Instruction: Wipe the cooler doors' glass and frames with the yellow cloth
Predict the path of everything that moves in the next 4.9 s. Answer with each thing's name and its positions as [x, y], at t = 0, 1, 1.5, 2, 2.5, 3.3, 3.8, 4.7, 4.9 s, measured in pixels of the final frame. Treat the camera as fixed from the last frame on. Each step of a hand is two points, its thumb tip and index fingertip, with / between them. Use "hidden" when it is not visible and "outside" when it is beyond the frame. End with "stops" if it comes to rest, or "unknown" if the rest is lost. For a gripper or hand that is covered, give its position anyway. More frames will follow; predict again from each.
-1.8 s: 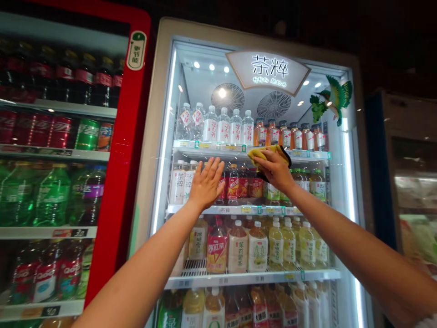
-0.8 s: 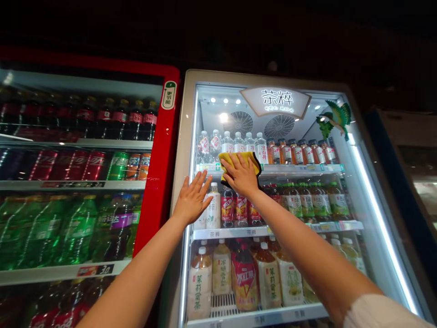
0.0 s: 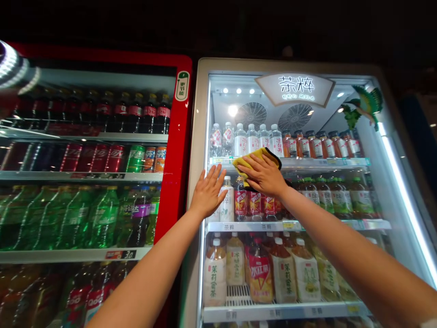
yellow cloth with black trim: [257, 165] [231, 145] [213, 155] [210, 166] [209, 189] [255, 211] [248, 215] [251, 248] [253, 251]
left hand: [225, 189]/[226, 170] [210, 199]/[207, 178] [205, 208]/[199, 185] [202, 217]/[195, 194] [199, 231]/[191, 207] [219, 225]/[214, 199] [210, 233]/[206, 208] [200, 271]/[189, 246] [201, 265]/[194, 252]
right hand: [246, 177]/[237, 165] [214, 149]/[212, 136] [201, 167]/[192, 156] [197, 178]/[189, 165] [197, 207]/[187, 193] [243, 228]/[233, 211] [235, 232]/[227, 215] [239, 262]/[227, 243] [243, 267]/[230, 250]

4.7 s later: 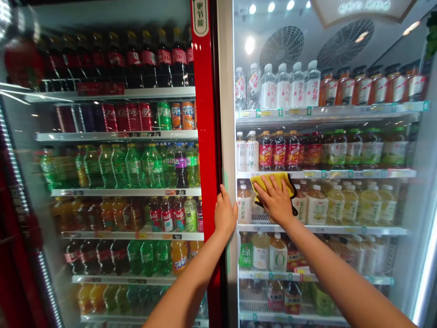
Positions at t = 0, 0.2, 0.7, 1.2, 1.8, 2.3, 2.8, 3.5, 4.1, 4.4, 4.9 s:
yellow cloth with black trim: [273, 187] [274, 189] [275, 193] [277, 198] [289, 215] [350, 262] hidden hidden hidden hidden hidden
silver-framed glass cooler door: [326, 200] [326, 200] [322, 203] [321, 201] [322, 218] [349, 237] [410, 268] outside outside outside outside
left hand: [233, 201]/[221, 186] [232, 198]/[225, 191] [234, 196]/[227, 202] [233, 199]/[227, 204] [239, 218]/[228, 216] [273, 288]/[258, 281] unknown
right hand: [262, 196]/[253, 183] [266, 199]/[255, 188] [266, 202]/[256, 189] [266, 207]/[258, 192] [278, 225]/[269, 204] [331, 273]/[321, 240] unknown

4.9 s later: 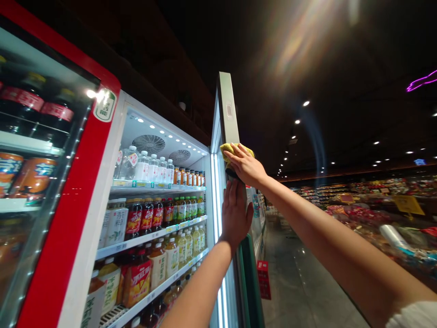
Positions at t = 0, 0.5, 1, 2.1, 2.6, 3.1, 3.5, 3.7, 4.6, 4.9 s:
yellow cloth with black trim: [236, 153] [233, 134] [239, 165] [255, 223] [289, 238] [298, 278] outside outside outside outside
silver-framed glass cooler door: [240, 228] [240, 223] [244, 236] [250, 251] [255, 251] [258, 250] [262, 251] [257, 250] [273, 280] [265, 280]
left hand: [250, 205]/[242, 182] [252, 207]/[241, 184] [254, 224]/[239, 199] [272, 302]/[260, 270] unknown
right hand: [231, 160]/[223, 149] [226, 142]/[221, 131] [233, 178]/[225, 168] [258, 243]/[243, 234] [292, 262]/[277, 247] [302, 308]/[284, 287] outside outside outside outside

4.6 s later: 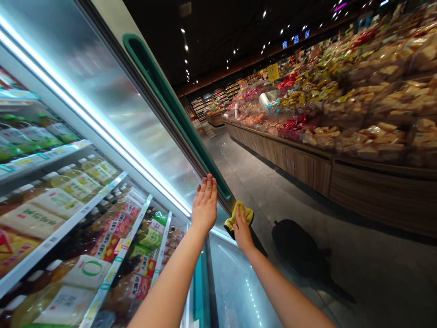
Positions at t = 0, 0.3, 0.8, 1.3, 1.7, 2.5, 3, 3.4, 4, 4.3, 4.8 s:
yellow cloth with black trim: [240, 216] [237, 213] [245, 232] [238, 218] [212, 179] [93, 18] outside outside outside outside outside
silver-framed glass cooler door: [164, 146] [160, 153] [169, 153] [170, 151] [146, 141] [141, 143] [107, 116] [95, 104] [113, 99] [121, 100] [122, 109]
left hand: [210, 200]/[215, 181] [220, 221]/[230, 207] [221, 218]/[231, 204] [219, 214]/[232, 201] [184, 181]/[189, 163] [92, 64]/outside [70, 1]/outside [90, 4]/outside [128, 13]/outside [141, 19]/outside [124, 5]/outside
right hand: [234, 222]/[236, 202] [233, 226]/[234, 206] [240, 241]/[245, 221] [233, 227]/[235, 207] [204, 190]/[196, 172] [99, 41]/outside outside outside outside outside outside

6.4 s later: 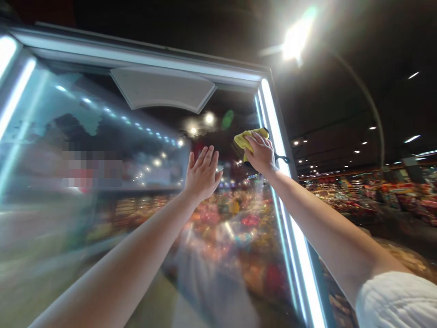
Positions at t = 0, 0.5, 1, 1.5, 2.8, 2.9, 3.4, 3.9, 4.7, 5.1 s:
yellow cloth with black trim: [250, 141] [237, 140] [233, 137] [222, 141] [210, 154] [219, 155] [202, 154] [188, 155] [167, 138] [167, 142]
left hand: [221, 171]/[219, 152] [206, 174]/[203, 155] [193, 178]/[191, 158] [190, 179]/[189, 159] [179, 189]/[180, 167] [178, 189]/[179, 167] [167, 183]/[167, 163] [157, 185]/[158, 163] [131, 178]/[130, 157] [105, 183]/[101, 161]
right hand: [243, 150]/[242, 139] [233, 147]/[229, 138] [223, 141]/[222, 131] [219, 147]/[214, 138] [207, 159]/[202, 151] [215, 160]/[210, 153] [198, 160]/[192, 153] [184, 162]/[177, 154] [157, 147]/[154, 137] [159, 150]/[154, 142]

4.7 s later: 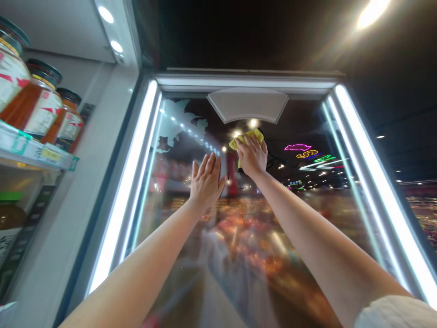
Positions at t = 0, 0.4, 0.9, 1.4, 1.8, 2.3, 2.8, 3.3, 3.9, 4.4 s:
yellow cloth with black trim: [246, 140] [246, 144] [233, 149] [223, 150] [206, 152] [187, 150] [177, 152] [170, 155] [180, 152] [168, 146]
left hand: [223, 176]/[220, 158] [207, 179]/[201, 162] [201, 185]/[195, 166] [201, 186]/[195, 167] [197, 189]/[191, 170] [185, 192]/[175, 173] [178, 194]/[165, 176] [174, 200]/[162, 181] stops
right hand: [239, 149]/[234, 141] [240, 152]/[234, 145] [228, 156]/[221, 151] [219, 158]/[212, 153] [202, 159]/[197, 156] [186, 161]/[177, 157] [177, 163]/[169, 157] [168, 166]/[160, 162] [176, 161]/[167, 158] [160, 155]/[152, 153]

